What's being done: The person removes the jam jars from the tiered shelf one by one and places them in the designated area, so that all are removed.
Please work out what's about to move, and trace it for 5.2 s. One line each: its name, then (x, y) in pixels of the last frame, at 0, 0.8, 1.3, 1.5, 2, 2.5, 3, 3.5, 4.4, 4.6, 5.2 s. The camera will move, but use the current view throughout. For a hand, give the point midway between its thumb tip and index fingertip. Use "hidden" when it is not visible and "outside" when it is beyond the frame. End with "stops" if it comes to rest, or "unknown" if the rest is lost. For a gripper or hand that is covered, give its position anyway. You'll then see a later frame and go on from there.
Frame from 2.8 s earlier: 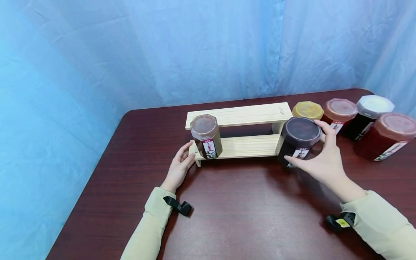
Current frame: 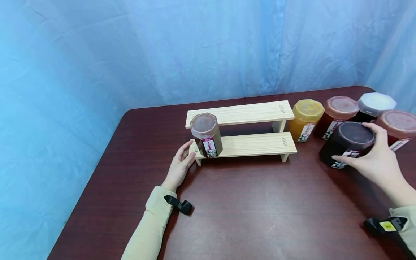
dark purple jam jar: (347, 144) (349, 141) (349, 137) stops
right hand: (352, 140) (359, 137) (361, 134) (361, 134) (360, 135) (360, 136) (364, 137) (359, 145) (302, 145) (290, 145) (265, 142)

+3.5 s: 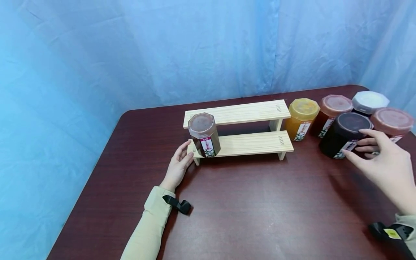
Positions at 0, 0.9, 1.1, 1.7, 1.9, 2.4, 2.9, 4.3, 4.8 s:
right hand: (354, 142) (298, 143) (287, 143) (263, 141) (255, 140) (235, 137) (222, 137) (211, 137) (210, 137)

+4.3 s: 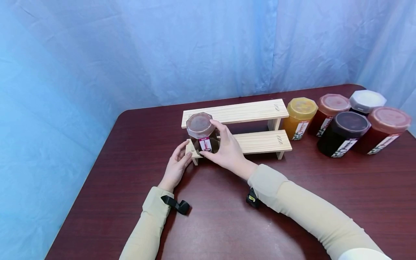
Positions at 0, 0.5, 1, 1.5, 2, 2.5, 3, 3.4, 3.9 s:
brown jam jar with magenta label: (203, 134) (203, 134) (203, 133) (207, 138) (213, 143) (219, 145) (227, 146) (238, 143) hidden
right hand: (209, 137) (208, 136) (209, 136) (213, 140) (219, 144) (225, 146) (234, 148) (245, 143) unknown

